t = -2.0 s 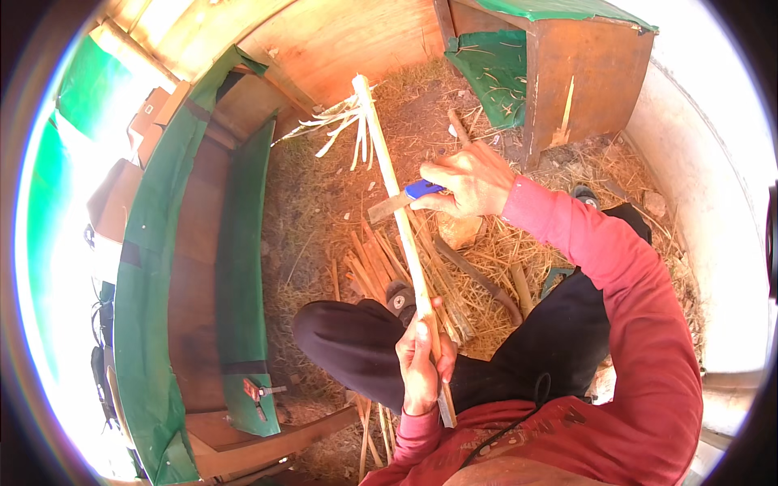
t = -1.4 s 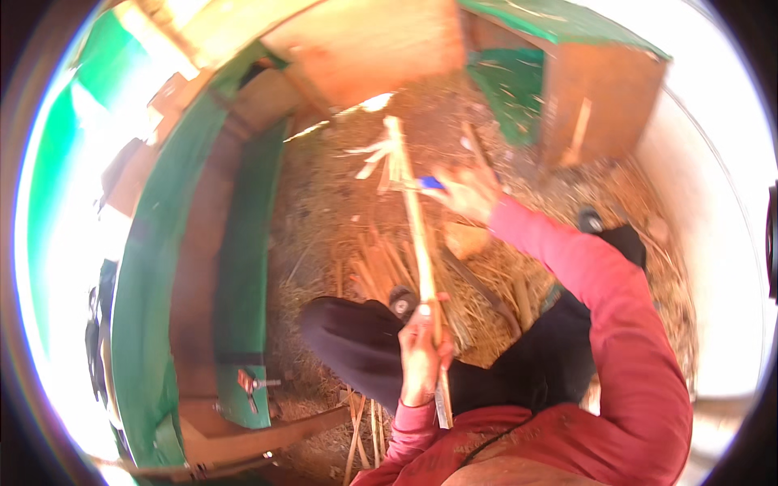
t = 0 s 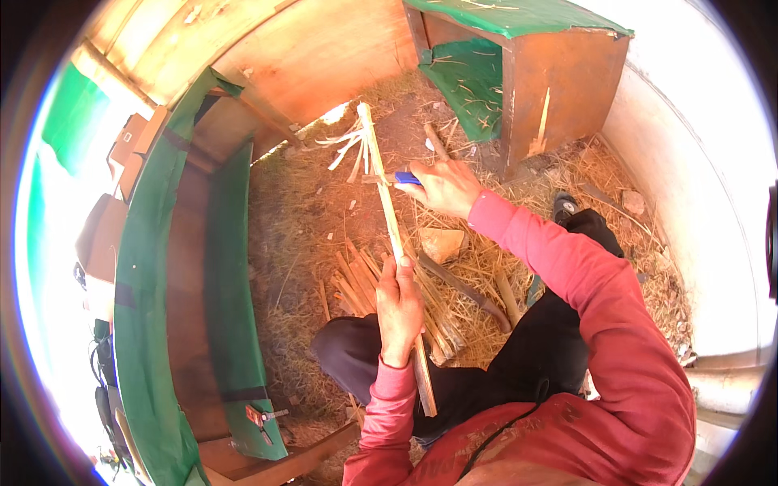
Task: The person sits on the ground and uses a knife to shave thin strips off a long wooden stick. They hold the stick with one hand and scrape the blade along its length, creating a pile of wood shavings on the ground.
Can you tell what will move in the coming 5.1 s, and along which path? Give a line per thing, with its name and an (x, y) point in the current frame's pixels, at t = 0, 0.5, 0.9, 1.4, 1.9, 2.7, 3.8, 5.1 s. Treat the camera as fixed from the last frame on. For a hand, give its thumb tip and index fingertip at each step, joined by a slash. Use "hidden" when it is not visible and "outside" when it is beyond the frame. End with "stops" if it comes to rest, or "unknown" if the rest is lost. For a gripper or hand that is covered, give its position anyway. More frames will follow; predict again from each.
long pale wooden stick: (399, 253) (392, 250) (384, 252) (394, 273) (395, 269) (333, 295) (407, 277) (428, 226)
blue utility knife: (407, 179) (413, 181) (396, 178) (396, 165) (397, 153) hidden (569, 70) (447, 117)
left hand: (403, 259)/(414, 271) (387, 258)/(409, 263) (387, 264)/(404, 271) (394, 286)/(410, 293) (396, 287)/(414, 293) (327, 306)/(354, 306) (408, 295)/(418, 307) (424, 267)/(446, 262)
right hand: (401, 188)/(421, 179) (403, 172)/(423, 197) (391, 188)/(414, 175) (385, 164)/(411, 173) (392, 166)/(415, 156) (436, 116)/(452, 135) (547, 52)/(542, 56) (421, 122)/(416, 130)

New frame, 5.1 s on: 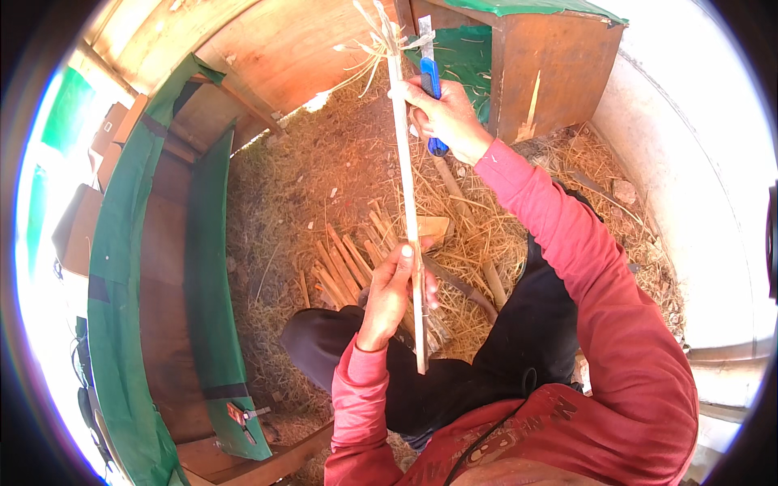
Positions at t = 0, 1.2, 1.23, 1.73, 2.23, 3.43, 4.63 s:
long pale wooden stick: (410, 200) (369, 232) (371, 231) (372, 238) (369, 242) (360, 233) (353, 244)
blue utility knife: (430, 85) (384, 151) (386, 148) (395, 154) (463, 72) (384, 158) (377, 147)
left hand: (405, 246)/(430, 242) (362, 248)/(384, 263) (365, 250)/(386, 265) (359, 255)/(384, 270) (363, 273)/(385, 287) (358, 262)/(383, 265) (358, 274)/(384, 277)
right hand: (402, 89)/(397, 99) (384, 164)/(398, 143) (390, 152)/(405, 134) (396, 163)/(411, 155) (452, 77)/(470, 84) (378, 173)/(396, 156) (381, 146)/(396, 172)

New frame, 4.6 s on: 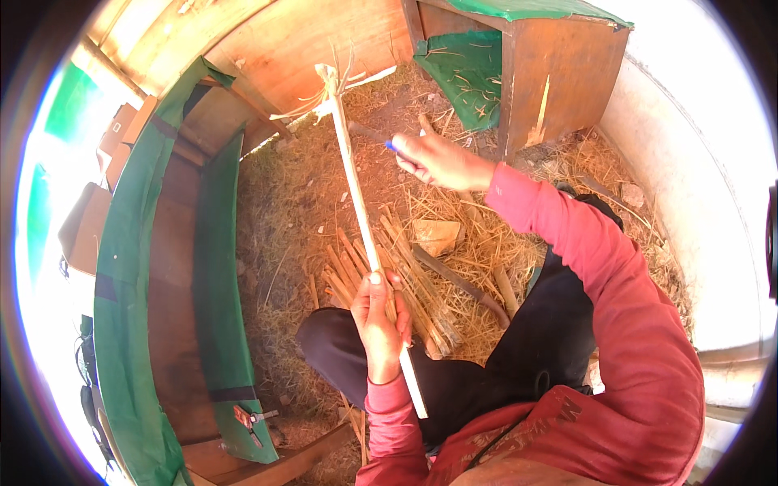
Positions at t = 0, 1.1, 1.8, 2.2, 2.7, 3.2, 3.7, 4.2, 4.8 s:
long pale wooden stick: (368, 243) (377, 252) (403, 267) (395, 256) (378, 272) (381, 273) (377, 273) (381, 279) (402, 303)
blue utility knife: (393, 146) (394, 157) (417, 121) (404, 190) (417, 150) (451, 80) (395, 191) (422, 127) (486, 59)
left hand: (373, 274)/(400, 277) (387, 293)/(410, 301) (404, 309)/(428, 321) (395, 302)/(422, 313) (378, 316)/(406, 326) (375, 335)/(406, 351) (375, 324)/(403, 346) (380, 334)/(400, 355) (399, 362)/(422, 384)
right hand: (397, 144)/(411, 171) (398, 161)/(408, 167) (407, 129)/(427, 130) (401, 201)/(417, 181) (417, 158)/(429, 153) (439, 91)/(457, 102) (392, 202)/(412, 180) (424, 138)/(436, 136) (469, 57)/(486, 74)

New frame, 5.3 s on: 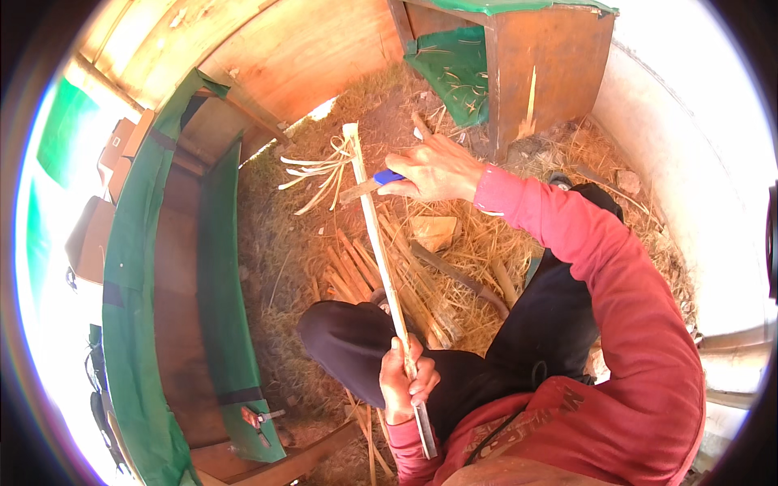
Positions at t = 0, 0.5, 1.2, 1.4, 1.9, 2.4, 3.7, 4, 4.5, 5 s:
long pale wooden stick: (388, 283) (358, 292) (335, 181) (346, 204) (369, 223) (389, 204) (387, 215) (386, 215) (388, 219) (381, 227)
blue utility knife: (388, 177) (443, 80) (468, 301) (464, 325) stops
machete with a long dark blade: (461, 276) (461, 276) (461, 276) (454, 268) (461, 271) (483, 241) (440, 233) (425, 214) (445, 232) (455, 253)
left hand: (389, 338)/(411, 358) (369, 337)/(394, 346) (340, 190)/(351, 187) (347, 209)/(346, 192) (365, 208)/(380, 215) (389, 200)/(394, 205) (389, 205)/(394, 219) (387, 203)/(394, 215) (392, 209)/(397, 215) (382, 218)/(388, 224)
right hand: (387, 189)/(405, 170) (441, 83)/(458, 106) (451, 283)/(465, 286) (488, 297)/(492, 289) (490, 304)/(491, 297) (509, 274)/(518, 270) (473, 289)/(483, 285) (466, 282)/(476, 273) (474, 281)/(483, 280) (484, 298)/(495, 295)

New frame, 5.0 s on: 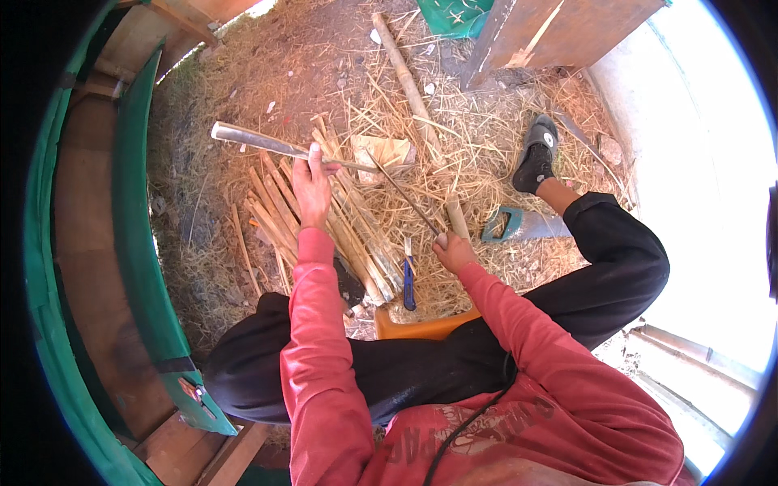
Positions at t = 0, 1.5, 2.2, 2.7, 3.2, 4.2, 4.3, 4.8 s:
long pale wooden stick: (311, 157) (306, 166) (313, 165) (310, 137) (303, 143) (295, 158) stops
machete with a long dark blade: (410, 202) (402, 206) (403, 207) (413, 194) (409, 203) (398, 175) (391, 151) (409, 193)
left hand: (313, 145)/(321, 152) (306, 151)/(313, 160) (319, 147)/(318, 158) (271, 122)/(277, 113) (204, 107)/(258, 108) (197, 145)/(234, 148) (199, 141)/(237, 147) (196, 155)/(235, 159)
right hand: (431, 245)/(443, 241) (420, 244)/(429, 247) (425, 245)/(438, 246) (428, 231)/(440, 235) (425, 235)/(430, 243) (420, 229)/(427, 229) (416, 221)/(423, 218) (425, 236)/(434, 234)

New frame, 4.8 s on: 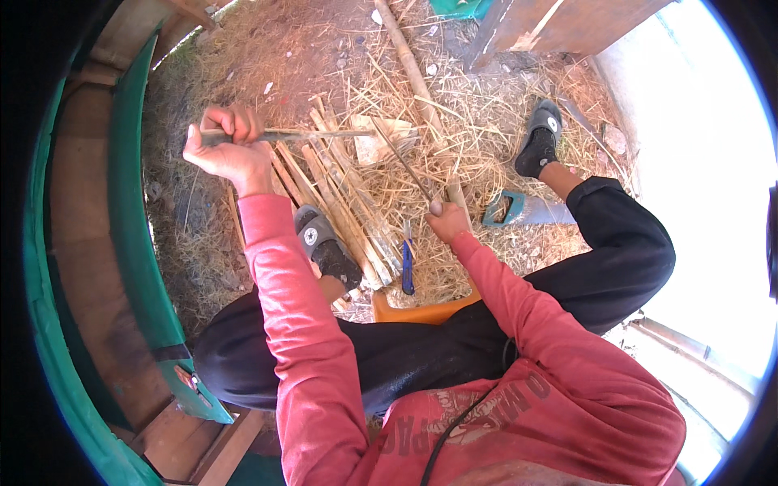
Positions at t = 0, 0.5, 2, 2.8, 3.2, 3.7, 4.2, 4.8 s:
long pale wooden stick: (289, 135) (290, 139) (278, 154) (281, 151) (281, 154) (279, 157) (297, 121) (303, 121)
machete with a long dark blade: (410, 170) (409, 172) (394, 150) (395, 130) (409, 184) (405, 185) (413, 141) (371, 134)
left hand: (187, 128)/(228, 131) (192, 138)/(234, 141) (186, 160)/(224, 157) (193, 155)/(231, 156) (192, 163)/(230, 162) (187, 167)/(225, 166) (187, 106)/(227, 92) (193, 105)/(231, 105)
right hand: (425, 215)/(434, 213) (425, 215)/(436, 214) (421, 205)/(428, 203) (412, 205)/(417, 201) (426, 225)/(437, 219) (423, 230)/(432, 228) (413, 198)/(422, 207) (396, 202)/(410, 206)

